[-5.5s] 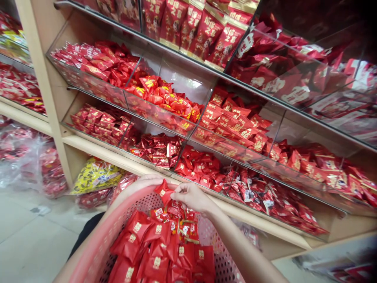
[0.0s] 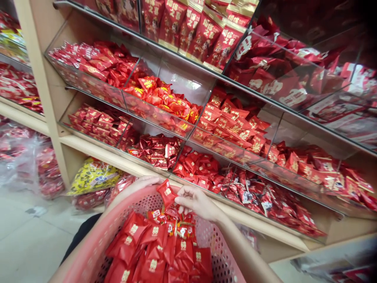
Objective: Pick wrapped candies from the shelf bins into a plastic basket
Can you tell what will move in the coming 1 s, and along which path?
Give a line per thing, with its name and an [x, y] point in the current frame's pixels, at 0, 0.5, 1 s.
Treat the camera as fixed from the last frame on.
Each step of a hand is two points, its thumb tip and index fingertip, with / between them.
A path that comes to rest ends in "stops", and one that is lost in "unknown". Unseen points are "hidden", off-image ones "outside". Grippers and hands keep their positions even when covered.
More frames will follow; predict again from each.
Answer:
left hand: [161, 181]/[167, 184] [160, 184]/[159, 185] [159, 185]/[163, 185]

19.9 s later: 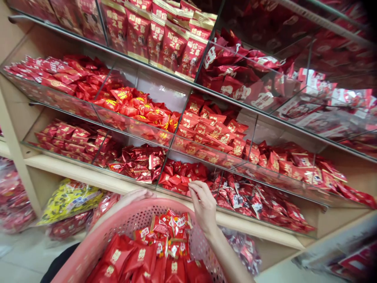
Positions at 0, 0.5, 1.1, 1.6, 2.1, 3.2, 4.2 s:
pink plastic basket: hidden [143, 260] [143, 270] [143, 270] [144, 271] [142, 271] [143, 275]
red wrapped candy: [186, 187] [149, 210] [152, 208] [151, 209] [154, 210] [159, 203] [157, 198]
right hand: [193, 192]/[186, 185] [163, 225]/[150, 215] [164, 210]/[162, 204] [162, 205]/[162, 204] [164, 204]/[162, 207] [169, 197]/[169, 202] [161, 207]/[160, 214]

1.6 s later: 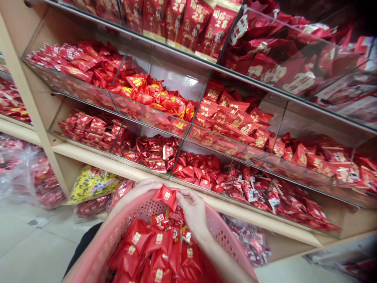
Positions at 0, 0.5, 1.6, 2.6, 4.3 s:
pink plastic basket: [161, 250] [162, 251] [161, 250] [162, 254] outside
red wrapped candy: [167, 197] [169, 197] [174, 191] [172, 187] outside
left hand: [162, 187]/[164, 187] [163, 186]/[164, 188] [163, 184]/[165, 187] [162, 189]/[160, 191] [157, 177]/[161, 182]
right hand: [177, 193]/[177, 193] [179, 192]/[177, 195] [184, 186]/[184, 191] [176, 195]/[176, 201] [229, 281]/outside

